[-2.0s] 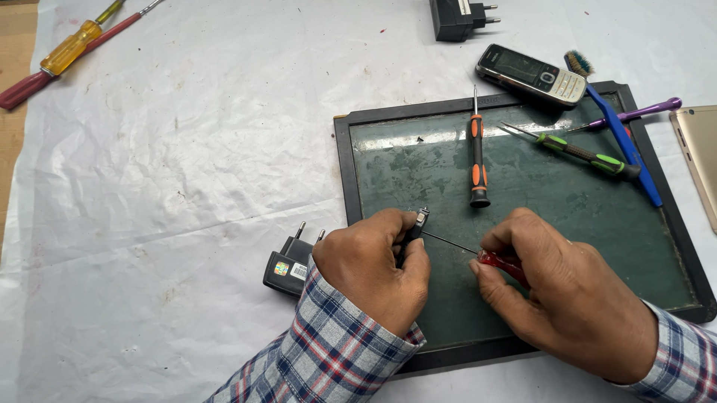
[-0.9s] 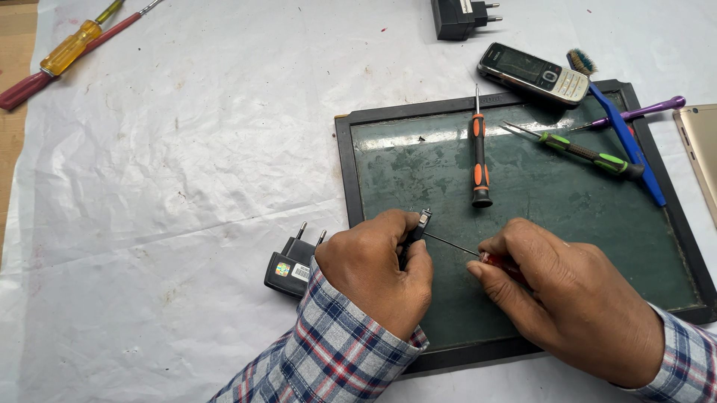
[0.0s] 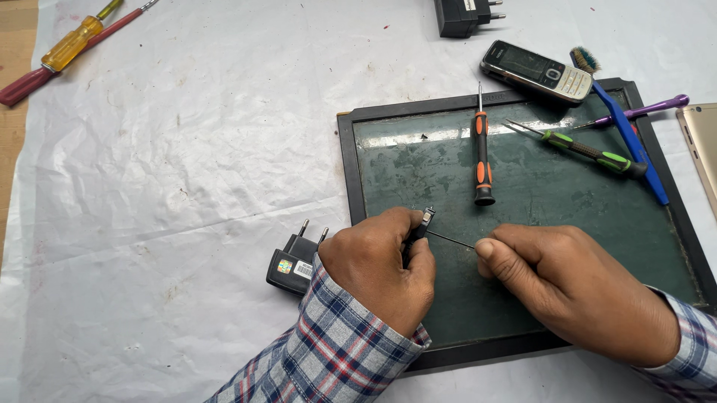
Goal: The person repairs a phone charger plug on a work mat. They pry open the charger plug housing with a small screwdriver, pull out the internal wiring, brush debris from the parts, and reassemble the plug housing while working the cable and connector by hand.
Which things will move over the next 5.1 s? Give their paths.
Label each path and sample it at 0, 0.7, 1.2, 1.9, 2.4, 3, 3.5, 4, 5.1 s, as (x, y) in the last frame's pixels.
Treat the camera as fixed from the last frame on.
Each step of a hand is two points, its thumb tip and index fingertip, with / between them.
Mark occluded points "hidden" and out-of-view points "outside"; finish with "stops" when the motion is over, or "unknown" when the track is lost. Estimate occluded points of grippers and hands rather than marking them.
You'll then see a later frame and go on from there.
small red-handled screwdriver: (470, 247) (471, 250) (467, 245) (481, 117) (448, 119) (475, 190) (472, 193) (473, 192) (482, 228)
black charger with cable and connector: (423, 224) (424, 223) (425, 222) (424, 200) stops
left hand: (425, 242)/(422, 224) (425, 240)/(422, 223) (424, 239)/(421, 222) (415, 219)/(409, 213) (417, 220)/(411, 211) (415, 216)/(398, 186) (421, 216)/(416, 190) (418, 219)/(415, 197) (417, 222)/(413, 199)
right hand: (480, 250)/(498, 280) (475, 273)/(486, 256) (478, 255)/(489, 262) (466, 139)/(469, 132) (435, 135)/(440, 124) (453, 212)/(445, 210) (448, 217)/(440, 208) (452, 213)/(447, 202) (496, 256)/(489, 227)

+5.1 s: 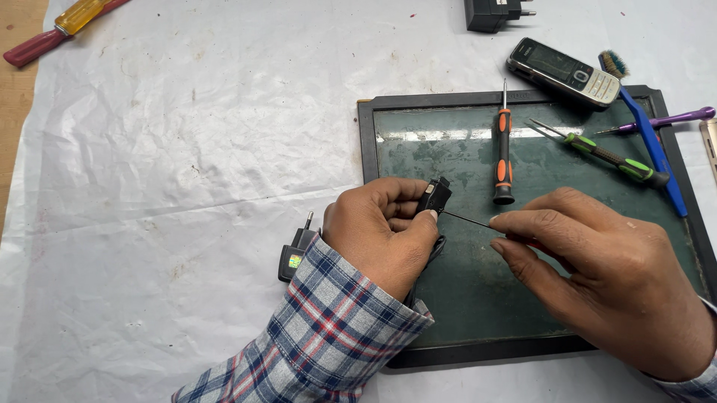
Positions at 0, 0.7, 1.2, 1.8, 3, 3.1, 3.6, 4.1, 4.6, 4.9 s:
small red-handled screwdriver: (493, 228) (504, 238) (498, 235) (502, 243) (484, 234) (483, 232) (499, 239) (499, 243) (498, 238) (486, 234)
right hand: (506, 258)/(500, 228) (495, 258)/(502, 209) (495, 251)/(511, 240) (492, 264)/(507, 236) (494, 243)/(506, 243) (490, 241)/(499, 235) (490, 259)/(504, 240) (486, 258)/(496, 222) (489, 258)/(503, 239) (489, 251)/(503, 242)

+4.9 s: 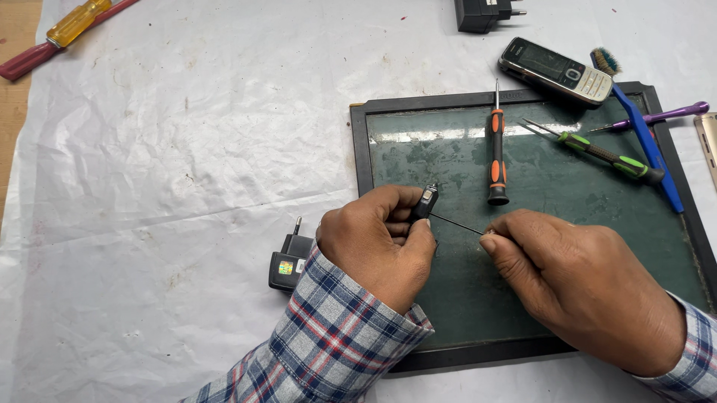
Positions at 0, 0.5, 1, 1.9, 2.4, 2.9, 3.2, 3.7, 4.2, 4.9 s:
small red-handled screwdriver: (484, 234) (493, 242) (490, 237) (464, 229) (485, 234) (483, 233) (483, 234) (476, 234) (478, 233) (527, 220)
black charger with cable and connector: (425, 203) (426, 203) (425, 201) (424, 201) (442, 203) (441, 205) (439, 206) (437, 208) (439, 205) (423, 195)
left hand: (421, 223)/(418, 200) (422, 225)/(417, 201) (420, 223)/(419, 200) (421, 222)/(421, 200) (434, 209)/(432, 192) (425, 214)/(434, 200) (429, 219)/(433, 203) (435, 223)/(434, 209) (435, 221)/(433, 205) (424, 214)/(418, 193)
right hand: (487, 251)/(502, 242) (488, 264)/(496, 236) (487, 256)/(492, 237) (480, 252)/(468, 227) (503, 262)/(489, 231) (496, 261)/(485, 227) (496, 261)/(485, 227) (495, 252)/(480, 230) (489, 260)/(478, 227) (521, 240)/(512, 216)

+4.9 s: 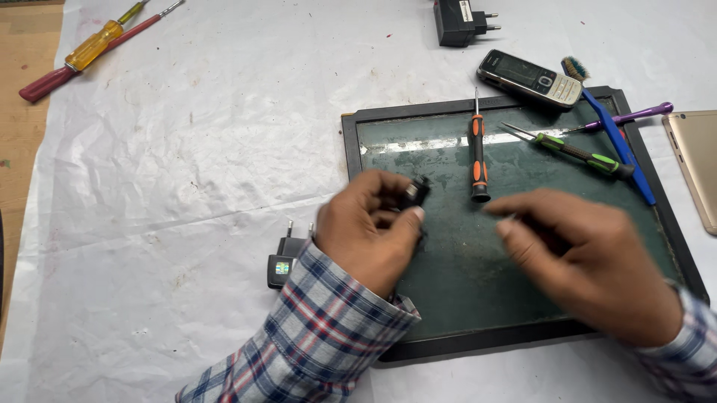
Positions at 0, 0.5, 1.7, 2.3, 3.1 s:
small red-handled screwdriver: (513, 217) (631, 124) (501, 222) (503, 265) (516, 247)
black charger with cable and connector: (413, 196) (277, 117) (429, 216) (469, 275) (464, 258)
left hand: (415, 214)/(409, 195) (285, 129)/(267, 111) (424, 225)/(431, 198) (461, 289)/(437, 249) (462, 270)/(452, 247)
right hand: (508, 236)/(499, 214) (607, 117)/(611, 98) (514, 237)/(502, 210) (485, 304)/(477, 251) (493, 282)/(489, 262)

